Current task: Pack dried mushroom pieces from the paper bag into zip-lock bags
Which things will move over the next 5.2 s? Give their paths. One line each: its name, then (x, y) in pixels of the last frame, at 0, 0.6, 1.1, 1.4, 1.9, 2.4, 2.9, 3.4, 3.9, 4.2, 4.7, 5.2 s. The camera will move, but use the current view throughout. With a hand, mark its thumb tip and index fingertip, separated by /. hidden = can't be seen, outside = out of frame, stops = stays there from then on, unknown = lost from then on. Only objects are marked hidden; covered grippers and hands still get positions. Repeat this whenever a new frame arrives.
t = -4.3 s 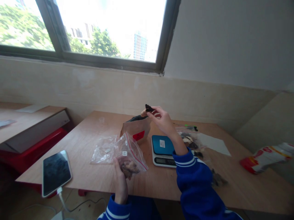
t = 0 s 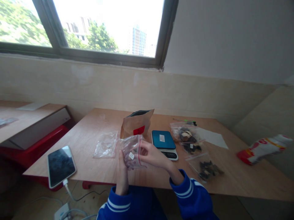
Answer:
clear zip-lock bag with red seal: (132, 152) (123, 154) (108, 145) stops
clear zip-lock bag with red seal: (206, 167) (206, 167) (206, 167) (206, 167) (206, 167) (214, 166) (176, 175) (164, 168) (151, 161) (160, 161) (185, 167) (165, 163)
brown paper bag with red label: (137, 125) (137, 125) (136, 131) (136, 127) stops
left hand: (122, 149)/(128, 145) (110, 152)/(118, 150) (99, 145)/(101, 140) (99, 134)/(92, 135) (117, 148)/(114, 142) (135, 157)/(134, 152) (154, 157)/(156, 172) (153, 159)/(152, 166) (152, 161)/(150, 171) (158, 164)/(156, 173) (152, 162)/(157, 169) (148, 160)/(148, 153)
right hand: (134, 157)/(131, 153) (142, 113)/(140, 111) (148, 125)/(143, 120) (144, 122)/(141, 113) (183, 156)/(186, 149) (207, 162)/(202, 158) (170, 176)/(162, 177) (159, 173)/(155, 164) (154, 167)/(152, 169) (161, 161)/(159, 163) (186, 152)/(184, 154) (171, 154)/(171, 151)

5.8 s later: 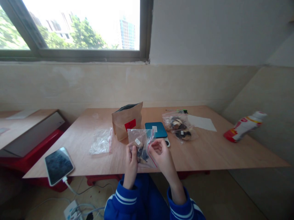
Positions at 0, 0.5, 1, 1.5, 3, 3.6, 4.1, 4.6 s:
clear zip-lock bag with red seal: (142, 147) (142, 148) (141, 148) (139, 148) (121, 146) (123, 147) stops
dried mushroom piece: hidden hidden hidden (146, 151) (131, 107) (133, 102) hidden hidden
left hand: (135, 146)/(136, 145) (131, 146)/(135, 145) (133, 146)/(136, 145) (132, 146)/(135, 144) (111, 145)/(115, 145) (115, 145)/(117, 144) stops
right hand: (149, 146)/(152, 145) (142, 154)/(144, 150) (141, 157)/(141, 150) (141, 152)/(142, 151) (129, 108)/(125, 106) (128, 106)/(127, 92) (125, 107)/(125, 109) (135, 123)/(131, 125)

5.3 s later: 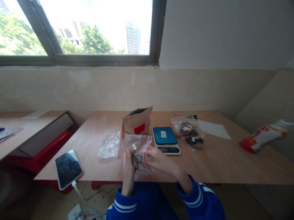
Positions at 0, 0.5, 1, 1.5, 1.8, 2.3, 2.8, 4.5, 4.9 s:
clear zip-lock bag with red seal: (138, 153) (138, 154) (132, 153) (132, 154) (133, 154) (134, 154) (130, 155) hidden (128, 153)
dried mushroom piece: hidden (146, 145) (145, 108) hidden hidden hidden hidden hidden hidden
dried mushroom piece: hidden hidden hidden hidden hidden hidden hidden (136, 149) (141, 109)
left hand: (129, 150)/(133, 150) (127, 150)/(132, 146) (120, 153)/(126, 150) (120, 151)/(126, 150) (122, 151)/(127, 149) (127, 152)/(128, 151) (120, 152)/(126, 152) unknown
right hand: (143, 160)/(135, 159) (146, 147)/(142, 147) (146, 109)/(144, 105) (145, 119)/(140, 115) (146, 147)/(143, 153) (130, 158)/(129, 154) (134, 154)/(133, 149) (138, 151)/(138, 151) (144, 110)/(143, 109)

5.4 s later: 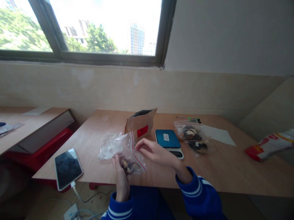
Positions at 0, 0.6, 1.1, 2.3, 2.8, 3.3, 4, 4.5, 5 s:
dried mushroom piece: hidden hidden hidden hidden hidden hidden (142, 153) (150, 106) hidden
left hand: (117, 154)/(122, 153) (116, 156)/(120, 154) (118, 155)/(121, 155) (121, 154)/(128, 157) (121, 154)/(126, 156) (121, 154)/(124, 151) (122, 153)/(130, 151) (122, 155)/(128, 155) (121, 153)/(127, 153)
right hand: (141, 149)/(137, 150) (136, 172)/(135, 171) (148, 110)/(146, 109) (143, 117)/(142, 116) (151, 123)/(146, 126) (134, 173)/(125, 170) (141, 154)/(140, 152) (150, 106)/(150, 104) (151, 120)/(145, 121)

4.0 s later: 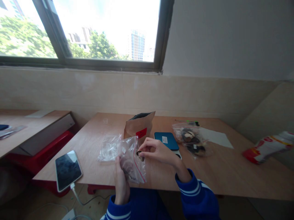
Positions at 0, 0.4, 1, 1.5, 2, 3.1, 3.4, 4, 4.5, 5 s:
clear zip-lock bag with red seal: (131, 160) (131, 159) (131, 159) (134, 161) (137, 161) (146, 166) (133, 164) (117, 160) stops
dried mushroom piece: (140, 155) (148, 109) hidden hidden hidden hidden hidden hidden hidden hidden
dried mushroom piece: hidden hidden hidden hidden hidden hidden (147, 166) (141, 116) (141, 116) hidden
left hand: (121, 155)/(129, 153) (121, 157)/(127, 157) (120, 155)/(126, 155) (122, 156)/(125, 153) (125, 153)/(131, 151) (136, 155)/(137, 159) (121, 154)/(125, 154) (104, 153)/(111, 152) stops
right hand: (139, 155)/(138, 153) (148, 109)/(148, 107) (149, 122)/(144, 123) (140, 180)/(130, 178) (138, 180)/(130, 177) (145, 181)/(139, 178) (151, 168)/(143, 164) (144, 116)/(140, 117) (143, 114)/(142, 118) (146, 116)/(150, 126)

